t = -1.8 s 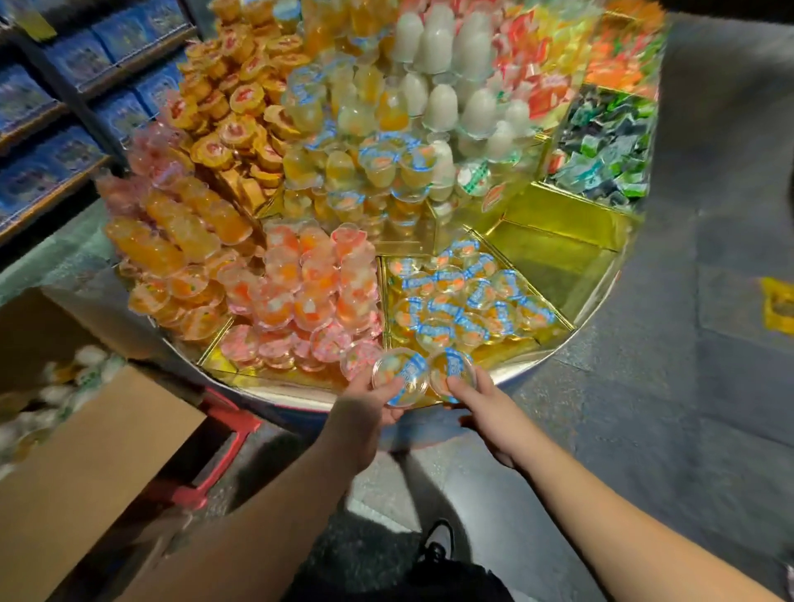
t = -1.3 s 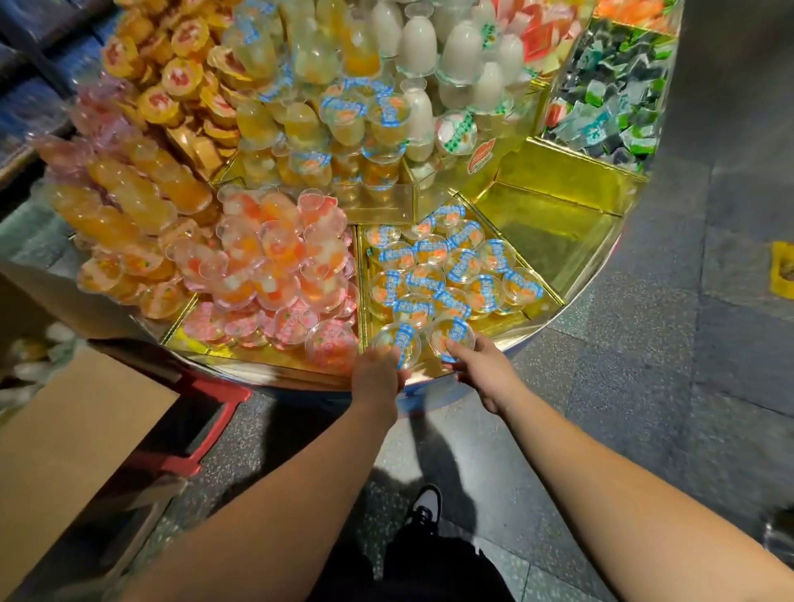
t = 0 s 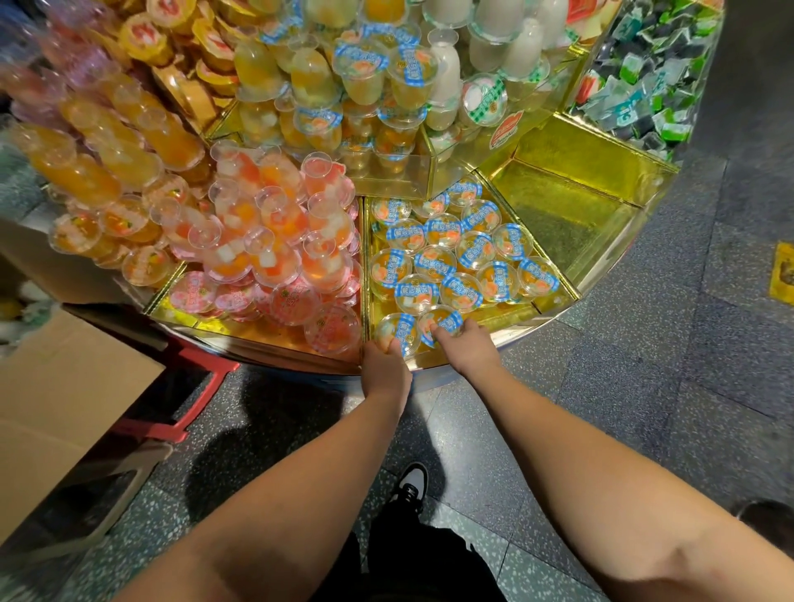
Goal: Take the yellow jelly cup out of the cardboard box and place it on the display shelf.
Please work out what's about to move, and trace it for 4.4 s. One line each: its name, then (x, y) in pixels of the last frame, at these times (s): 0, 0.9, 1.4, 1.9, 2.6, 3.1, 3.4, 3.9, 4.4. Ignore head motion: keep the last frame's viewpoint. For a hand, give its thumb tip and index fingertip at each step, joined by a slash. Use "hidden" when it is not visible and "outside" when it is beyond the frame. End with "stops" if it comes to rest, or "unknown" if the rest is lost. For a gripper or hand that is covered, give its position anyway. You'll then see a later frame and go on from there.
yellow jelly cup with blue-printed lid: hidden hidden hidden hidden outside outside outside outside (261, 328)
yellow jelly cup with blue-printed lid: hidden hidden hidden hidden outside outside outside outside (349, 303)
left hand: (395, 337)/(389, 347) outside outside outside outside outside outside outside (275, 321)/(289, 315)
right hand: (432, 323)/(460, 330) (2, 311)/(33, 306) outside outside outside/(7, 309) outside outside outside (343, 309)/(359, 301)

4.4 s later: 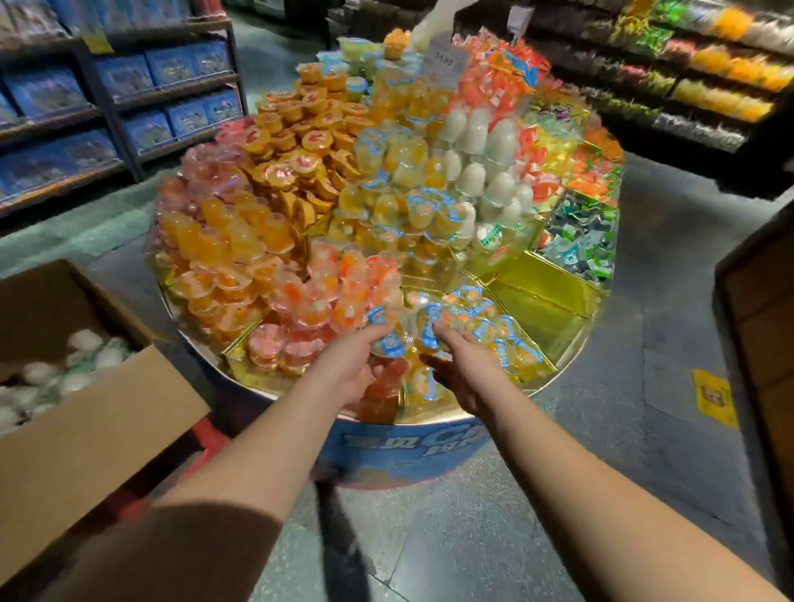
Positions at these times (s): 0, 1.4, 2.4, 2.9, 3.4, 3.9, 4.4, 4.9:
yellow jelly cup with blue-printed lid: (387, 331) (457, 293) (462, 289) stops
yellow jelly cup with blue-printed lid: (433, 326) (479, 289) (478, 285) stops
left hand: (394, 329)/(395, 331) (463, 288)/(457, 298) (463, 288)/(461, 293) (462, 283)/(453, 293) (419, 288)/(424, 294) outside outside outside
right hand: (434, 327)/(437, 327) (482, 280)/(483, 291) (482, 278)/(484, 295) (490, 271)/(495, 291) (485, 271)/(482, 281) (119, 380)/(141, 393) outside outside

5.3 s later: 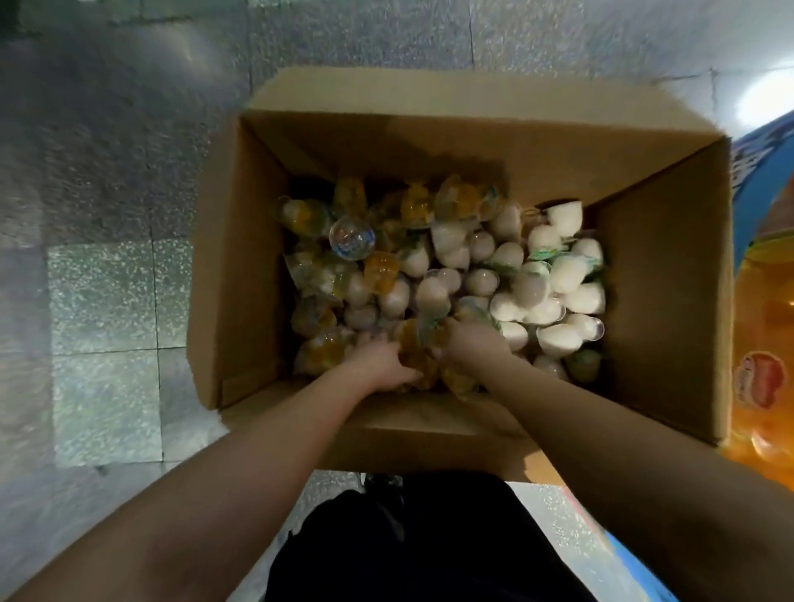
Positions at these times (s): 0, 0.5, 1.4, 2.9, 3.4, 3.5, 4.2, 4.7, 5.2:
yellow jelly cup with blue-printed lid: hidden (392, 381) hidden outside outside outside outside outside outside
yellow jelly cup with blue-printed lid: (437, 333) (432, 335) outside outside outside outside outside outside outside
left hand: (418, 369)/(398, 344) (407, 360)/(382, 353) unknown
right hand: (431, 346)/(441, 331) (428, 352)/(446, 325) outside outside outside outside outside outside outside

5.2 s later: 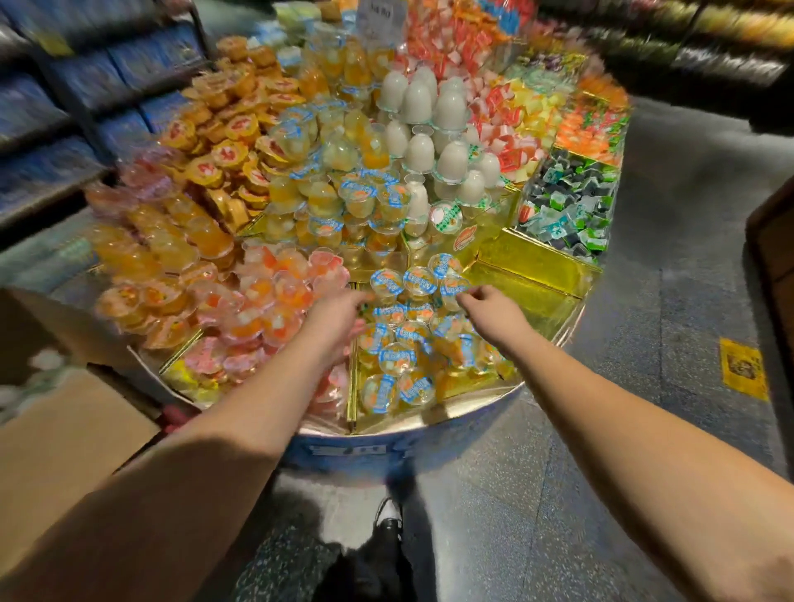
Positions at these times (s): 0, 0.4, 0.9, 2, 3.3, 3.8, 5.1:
yellow jelly cup with blue-printed lid: hidden hidden hidden outside outside outside (402, 359)
yellow jelly cup with blue-printed lid: hidden hidden hidden outside outside outside (451, 373)
left hand: (372, 296)/(369, 294) (132, 403)/(138, 406) outside outside outside outside (409, 357)/(401, 356)
right hand: (458, 294)/(459, 301) (238, 377)/(256, 380) outside outside outside outside (452, 378)/(450, 383)

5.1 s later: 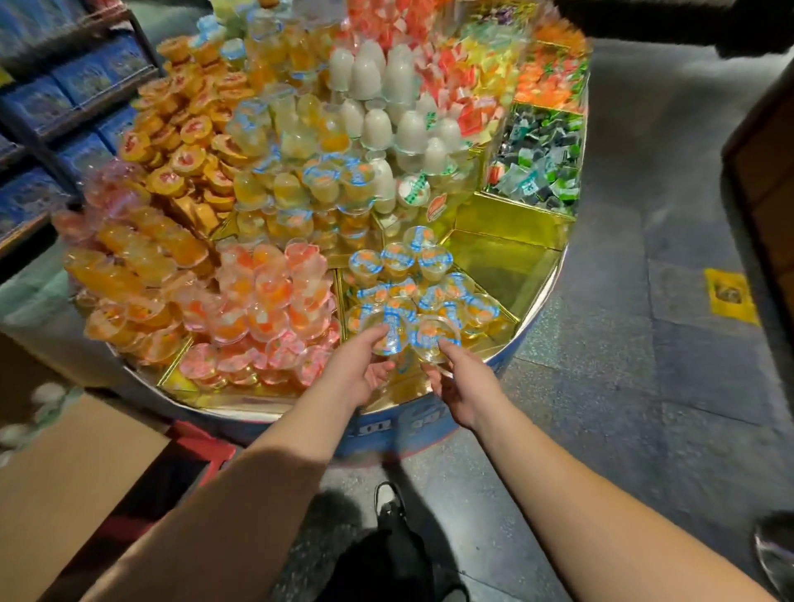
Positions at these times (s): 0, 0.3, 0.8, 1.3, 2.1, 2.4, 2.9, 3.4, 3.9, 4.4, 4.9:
yellow jelly cup with blue-printed lid: (386, 333) (382, 295) (381, 290) stops
yellow jelly cup with blue-printed lid: (434, 338) (429, 289) (413, 280) stops
left hand: (391, 329)/(385, 330) (385, 290)/(384, 300) (383, 286)/(382, 299) (379, 280)/(374, 296) (360, 297)/(358, 302) (240, 358)/(235, 350) outside outside outside outside outside
right hand: (436, 343)/(436, 348) (431, 292)/(430, 299) (416, 281)/(418, 290) (415, 281)/(425, 291) (431, 288)/(432, 296) (327, 327)/(334, 342) outside outside outside (7, 498)/outside (10, 495)/(6, 484)

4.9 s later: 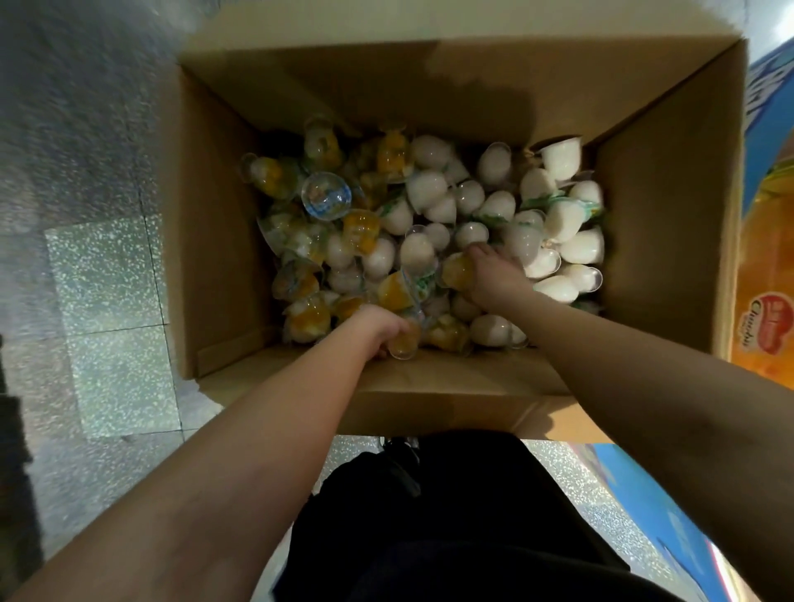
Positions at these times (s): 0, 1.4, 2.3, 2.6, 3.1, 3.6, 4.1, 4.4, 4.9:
yellow jelly cup with blue-printed lid: (402, 340) outside outside outside outside outside outside outside outside
yellow jelly cup with blue-printed lid: (459, 271) outside outside outside outside outside outside outside outside
left hand: (411, 328)/(395, 331) outside outside outside outside outside outside outside outside

